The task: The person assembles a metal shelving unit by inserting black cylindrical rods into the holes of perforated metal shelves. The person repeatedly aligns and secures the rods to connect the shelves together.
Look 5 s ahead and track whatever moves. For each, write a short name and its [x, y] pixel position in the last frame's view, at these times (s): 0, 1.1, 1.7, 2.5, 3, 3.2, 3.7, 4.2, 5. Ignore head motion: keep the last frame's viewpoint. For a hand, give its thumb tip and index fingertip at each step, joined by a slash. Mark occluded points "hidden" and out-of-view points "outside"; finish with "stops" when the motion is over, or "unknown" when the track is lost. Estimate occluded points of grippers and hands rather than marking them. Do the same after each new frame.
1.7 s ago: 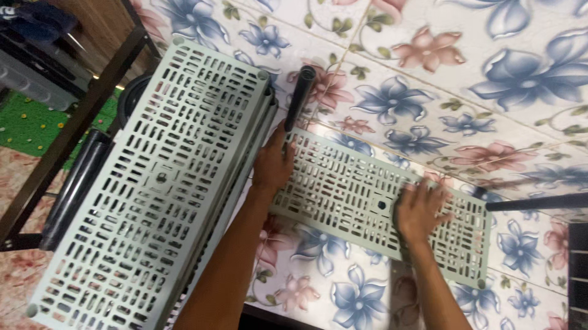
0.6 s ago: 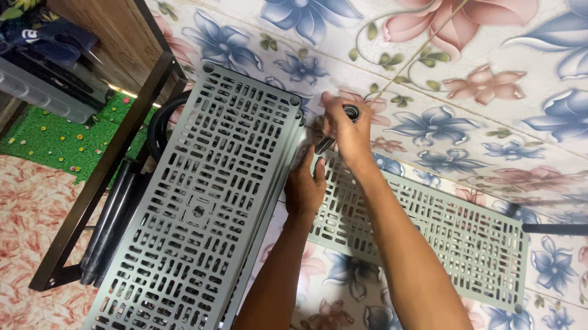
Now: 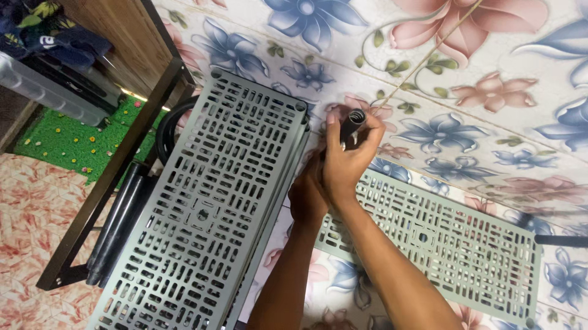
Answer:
left hand: [324, 170]/[317, 147] [324, 167]/[311, 148] [325, 169]/[311, 150] [326, 166]/[311, 150] [325, 167]/[311, 150] [326, 167]/[312, 150] [326, 167]/[311, 150] [335, 170]/[308, 147] [344, 175]/[326, 149]
right hand: [331, 118]/[353, 118] [325, 95]/[335, 118] [328, 97]/[329, 117] [326, 98]/[332, 121] [321, 111]/[331, 132] [326, 110]/[333, 114] [324, 104]/[321, 103] [331, 99]/[330, 124] [326, 98]/[325, 120]

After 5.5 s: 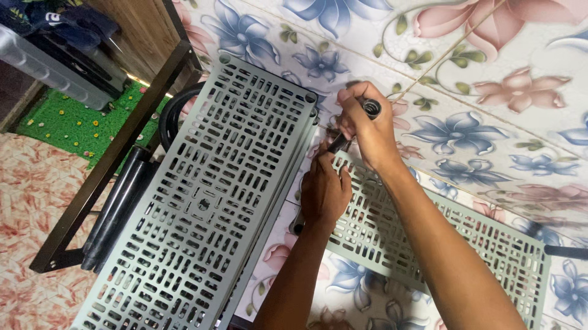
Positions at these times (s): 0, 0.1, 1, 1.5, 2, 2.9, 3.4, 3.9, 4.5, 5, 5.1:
left hand: [346, 167]/[330, 154] [346, 167]/[329, 155] [339, 159]/[328, 159] stops
right hand: [344, 94]/[345, 103] [339, 102]/[340, 108] [346, 102]/[360, 92] [362, 119]/[366, 101] [362, 116]/[371, 107] [359, 117]/[374, 104] [365, 116]/[378, 93] [364, 115]/[381, 88] [358, 110]/[399, 70] [350, 109]/[366, 92] [352, 112]/[382, 84]

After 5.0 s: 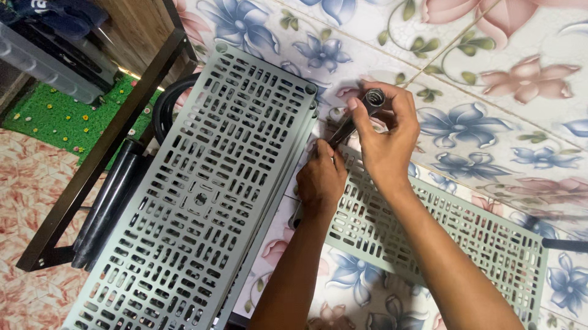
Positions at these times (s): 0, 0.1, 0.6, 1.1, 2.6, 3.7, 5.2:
right hand: [353, 102]/[370, 84] [356, 105]/[387, 76] [352, 107]/[369, 89] [360, 111]/[374, 87] [358, 107]/[376, 81] [350, 110]/[372, 84] [364, 108]/[375, 83]

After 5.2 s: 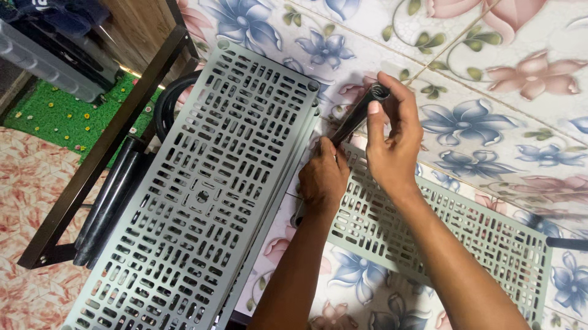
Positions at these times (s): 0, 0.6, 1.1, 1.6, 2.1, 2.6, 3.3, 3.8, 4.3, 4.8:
black cylindrical rod: [355, 118] [354, 116] [352, 115] [369, 103] [323, 125] [159, 188] hidden hidden hidden hidden
left hand: [339, 151]/[330, 150] [340, 150]/[330, 149] [339, 151]/[330, 150] [341, 147]/[331, 149] [290, 202]/[293, 183] [129, 267]/[92, 251] [112, 277]/[87, 253] [357, 252]/[350, 211] [368, 224]/[351, 188] [475, 226]/[452, 183]
right hand: [369, 104]/[380, 78] [369, 101]/[386, 62] [364, 101]/[397, 59] [399, 80]/[423, 52] [387, 88]/[402, 56] [176, 148]/[187, 128] [196, 180]/[198, 152] [324, 225]/[337, 190] [535, 281]/[554, 259] [534, 281]/[557, 259]

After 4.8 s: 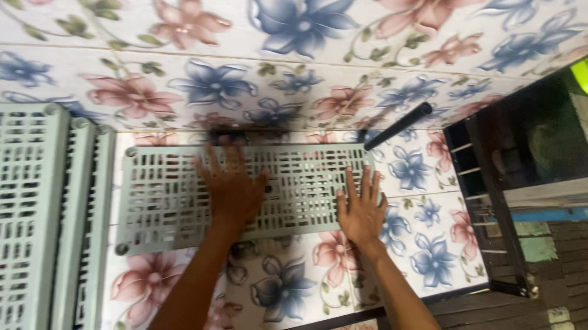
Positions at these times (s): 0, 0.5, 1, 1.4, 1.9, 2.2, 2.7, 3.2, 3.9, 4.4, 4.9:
black cylindrical rod: [398, 126] [398, 126] [405, 121] [405, 120] [408, 115] stops
left hand: [267, 170]/[235, 140] [381, 158]/[370, 137] [382, 146]/[371, 142] [383, 144]/[372, 138] stops
right hand: [340, 192]/[350, 167] [343, 203]/[358, 177] [394, 118]/[401, 112] [418, 88]/[413, 112] [411, 101]/[430, 104] [418, 105]/[425, 84] [419, 105]/[447, 75] [419, 97]/[432, 82] [421, 106]/[443, 83] [414, 99]/[430, 84] [414, 103]/[435, 87]

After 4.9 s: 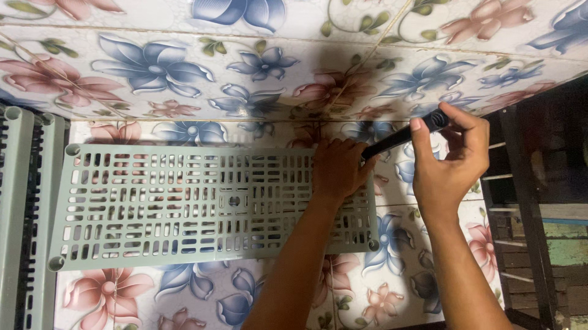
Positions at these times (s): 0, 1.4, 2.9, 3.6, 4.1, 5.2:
black cylindrical rod: [402, 136] [403, 133] [401, 135] [404, 137] [416, 134] outside
left hand: [377, 159]/[364, 150] [376, 158]/[363, 148] [377, 158]/[365, 148] [376, 160]/[364, 152] [370, 156]/[363, 145] outside/[237, 249]
right hand: [414, 122]/[444, 104] [427, 131]/[443, 108] [421, 127]/[451, 101] [425, 123]/[444, 97] [452, 126]/[470, 100] outside

